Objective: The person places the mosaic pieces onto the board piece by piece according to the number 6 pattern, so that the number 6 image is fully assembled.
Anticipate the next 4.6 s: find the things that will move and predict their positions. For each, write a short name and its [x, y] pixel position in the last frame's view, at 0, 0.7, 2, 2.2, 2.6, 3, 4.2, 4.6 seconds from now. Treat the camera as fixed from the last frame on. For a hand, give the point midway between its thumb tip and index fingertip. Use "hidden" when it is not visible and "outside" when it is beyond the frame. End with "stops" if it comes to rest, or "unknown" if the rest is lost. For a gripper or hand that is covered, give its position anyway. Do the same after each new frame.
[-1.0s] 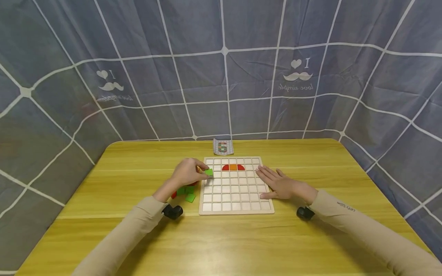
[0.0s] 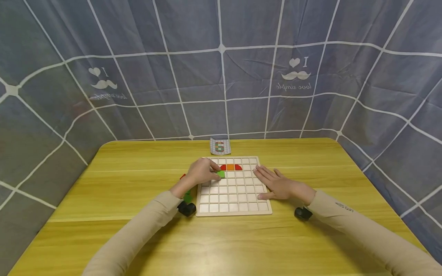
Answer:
left hand: [219, 175] [220, 175] [200, 167] [195, 167] [192, 170] [191, 169] stops

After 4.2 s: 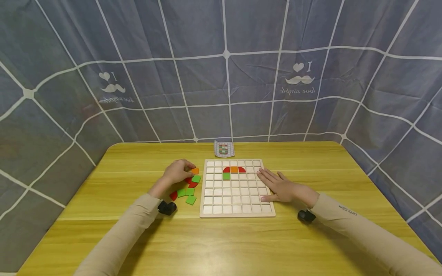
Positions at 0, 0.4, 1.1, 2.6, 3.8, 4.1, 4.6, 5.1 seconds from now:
orange square tile: [195, 171] [196, 170] [196, 171] [218, 173] [227, 183] stops
left hand: [192, 171] [193, 171] [192, 171] [217, 175] [225, 184] stops

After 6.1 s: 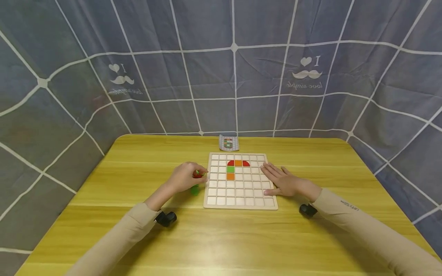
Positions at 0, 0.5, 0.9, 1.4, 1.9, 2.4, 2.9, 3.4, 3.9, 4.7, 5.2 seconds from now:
green square tile: [195, 190] [195, 190] [196, 191] [196, 191] [197, 191] [196, 192] [196, 193] [197, 192] [204, 186] [216, 180] [228, 176]
left hand: [204, 178] [194, 190] [194, 192] [195, 193] [196, 193] [195, 194] [195, 194] [196, 193] [202, 189] [216, 182] [226, 178]

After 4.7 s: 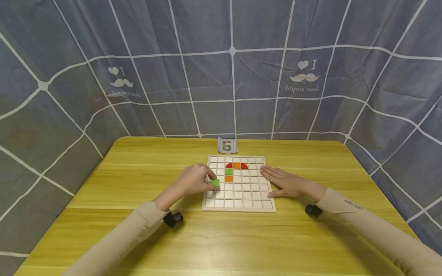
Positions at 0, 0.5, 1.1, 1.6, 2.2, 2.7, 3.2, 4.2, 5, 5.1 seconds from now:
green square tile: [215, 182] [226, 178] [234, 177] [236, 178] stops
left hand: [214, 184] [224, 180] [233, 179] [236, 179] [237, 180] [236, 180] [235, 179] [205, 168] [189, 174] [189, 173]

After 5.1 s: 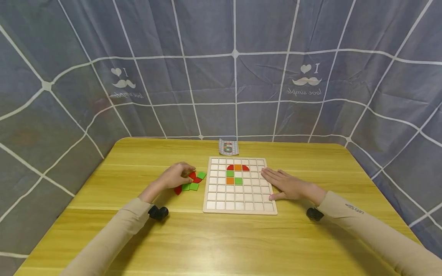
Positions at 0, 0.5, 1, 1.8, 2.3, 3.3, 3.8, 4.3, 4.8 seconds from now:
red quarter-circle tile: [193, 176] [193, 176] [192, 175] [192, 176] [192, 176] [209, 173] [222, 175] [234, 177] [242, 178]
left hand: [191, 175] [191, 175] [191, 175] [190, 176] [189, 177] [207, 175] [219, 176] [232, 178] [240, 179]

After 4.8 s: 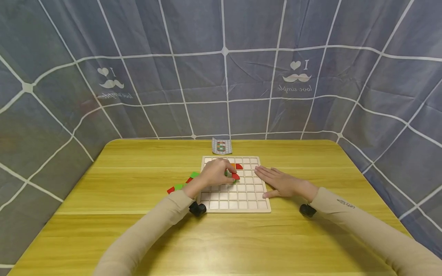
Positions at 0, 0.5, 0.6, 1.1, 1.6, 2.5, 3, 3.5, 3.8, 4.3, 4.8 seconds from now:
left hand: [234, 178] [238, 180] [239, 181] [239, 181] [239, 181] [238, 181] [228, 176] [205, 172] [197, 173] [195, 173] [190, 174]

